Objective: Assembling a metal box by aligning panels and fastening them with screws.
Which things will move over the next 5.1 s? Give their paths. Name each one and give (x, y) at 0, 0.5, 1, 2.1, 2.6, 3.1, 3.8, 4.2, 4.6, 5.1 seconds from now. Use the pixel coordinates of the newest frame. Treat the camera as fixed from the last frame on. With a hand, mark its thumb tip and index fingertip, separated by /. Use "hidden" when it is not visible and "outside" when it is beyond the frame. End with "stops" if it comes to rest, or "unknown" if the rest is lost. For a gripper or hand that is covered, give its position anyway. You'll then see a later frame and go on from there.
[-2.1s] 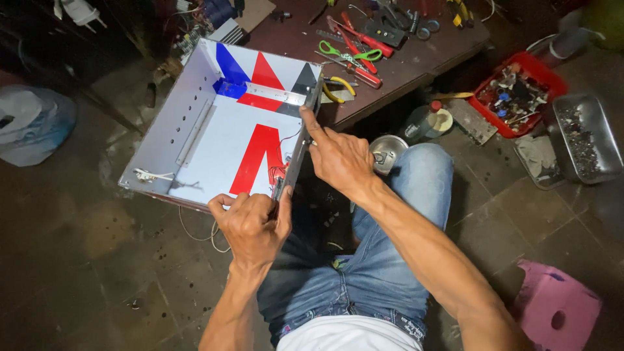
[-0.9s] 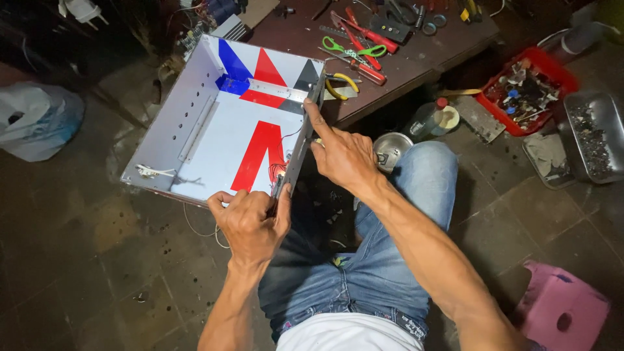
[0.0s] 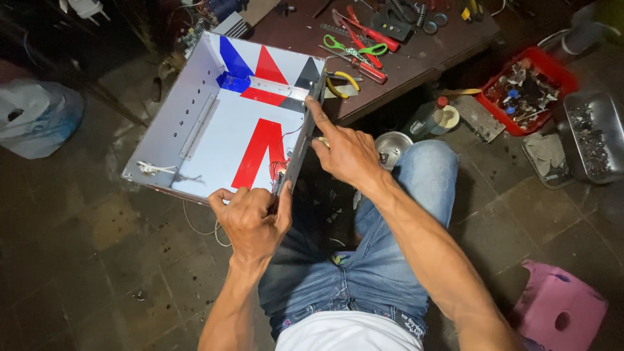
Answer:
pale yellow utility knife: (323, 141) (320, 142) hidden hidden hidden (311, 149) (313, 151) (310, 153) hidden hidden
left hand: (288, 182)/(273, 212) (289, 182)/(274, 210) (285, 190)/(272, 199) (277, 188)/(275, 211) (278, 187)/(273, 211) (272, 187)/(270, 210) (293, 181)/(269, 197) (291, 179)/(273, 198) stops
right hand: (317, 145)/(309, 97) (328, 143)/(326, 145) (312, 148)/(315, 150) (312, 148)/(312, 153) (312, 144)/(311, 153) (285, 151)/(301, 151) (312, 157)/(311, 142) (310, 156)/(309, 148) (310, 152)/(311, 149) (311, 148)/(314, 151)

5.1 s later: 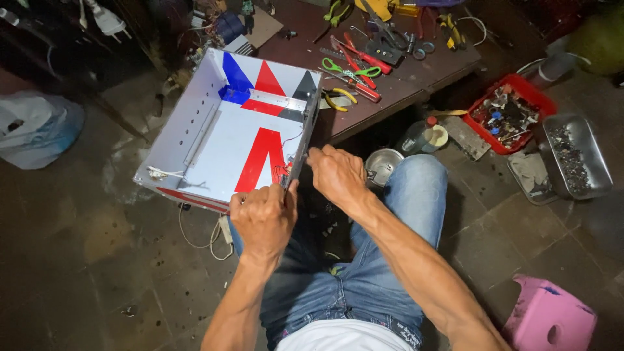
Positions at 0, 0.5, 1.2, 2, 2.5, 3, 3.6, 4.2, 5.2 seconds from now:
right hand: (312, 159)/(314, 162) (313, 158)/(313, 160) (316, 155)/(314, 155) (315, 154)/(314, 154) (316, 150)/(316, 148) (318, 156)/(313, 151) (317, 160)/(313, 160) (314, 161)/(310, 168) (313, 164)/(308, 164)

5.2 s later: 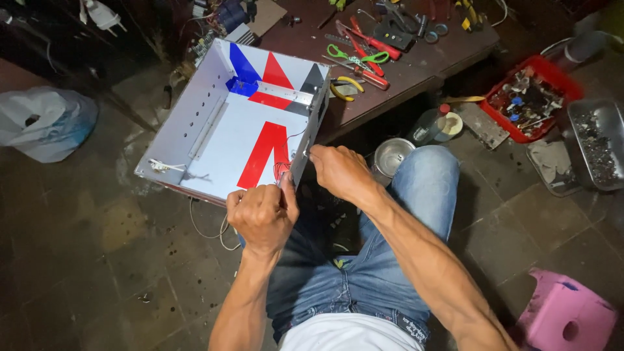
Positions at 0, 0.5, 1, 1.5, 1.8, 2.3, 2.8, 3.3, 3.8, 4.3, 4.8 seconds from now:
white metal box with red and blue markings: (238, 124) (238, 124) (239, 124) (241, 123) (242, 122) (242, 123) (242, 135) (271, 128) (279, 136) (313, 143) (294, 125)
pale yellow utility knife: hidden hidden hidden hidden hidden (324, 146) (318, 180) (346, 174) (354, 185) (410, 164) (438, 149)
left hand: (286, 175)/(279, 203) (285, 175)/(278, 202) (285, 176)/(276, 205) (287, 175)/(277, 205) (285, 174)/(277, 203) (299, 180)/(277, 207) (244, 186)/(227, 220) (210, 182)/(191, 213) (228, 96)/(199, 117) (345, 91)/(267, 98) (197, 8)/(185, 42)
right hand: (315, 158)/(310, 158) (313, 164)/(307, 159) (315, 158)/(308, 151) (314, 162)/(308, 156) (315, 166)/(315, 167) (327, 149)/(323, 145) (295, 148)/(296, 151) (313, 155)/(323, 173) (342, 183)/(338, 184) (393, 178)/(411, 147) (335, 194)/(390, 114)

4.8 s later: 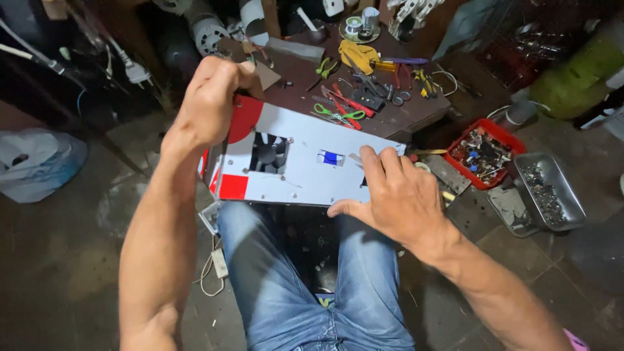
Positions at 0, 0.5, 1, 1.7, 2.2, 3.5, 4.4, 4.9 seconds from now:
white metal box with red and blue markings: (297, 156) (297, 151) (285, 147) (290, 142) (292, 140) stops
pale yellow utility knife: (405, 178) (408, 179) (424, 175) (427, 173) (449, 166) (452, 165) (450, 168) (455, 161)
left hand: (237, 75)/(224, 95) (258, 53)/(236, 74) (291, 43)/(265, 69) (318, 38)/(282, 68) (322, 30)/(291, 66) (320, 24)/(289, 55) stops
right hand: (325, 216)/(368, 152) (317, 217)/(376, 167) (334, 213)/(386, 172) (337, 219)/(391, 144) (348, 213)/(398, 169) (356, 207)/(398, 163) (356, 205)/(396, 154) (357, 206)/(394, 161)

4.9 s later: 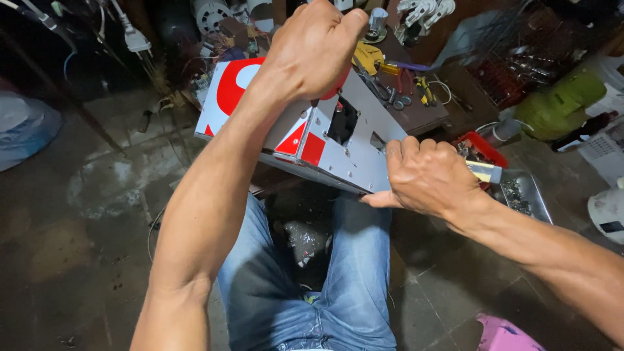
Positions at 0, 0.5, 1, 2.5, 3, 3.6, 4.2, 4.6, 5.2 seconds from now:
white metal box with red and blue markings: (310, 129) (319, 132) (320, 132) (333, 139) (333, 138) (333, 137) (324, 136) stops
pale yellow utility knife: (468, 170) (404, 149) (487, 185) hidden (387, 152) (399, 149) stops
left hand: (355, 15)/(319, 45) (354, 26)/(316, 48) (354, 22)/(318, 45) (331, 32)/(290, 57) (324, 36)/(290, 51) (329, 33)/(291, 52) (335, 34)/(304, 64) (335, 34)/(298, 54) (343, 40)/(300, 47)
right hand: (363, 206)/(408, 165) (412, 161)/(400, 141) (427, 175)/(395, 146) (402, 159)/(397, 141) (395, 163)/(389, 140) (390, 158)/(390, 122) (387, 158)/(390, 115) (389, 155)/(390, 116) (388, 152)/(393, 117)

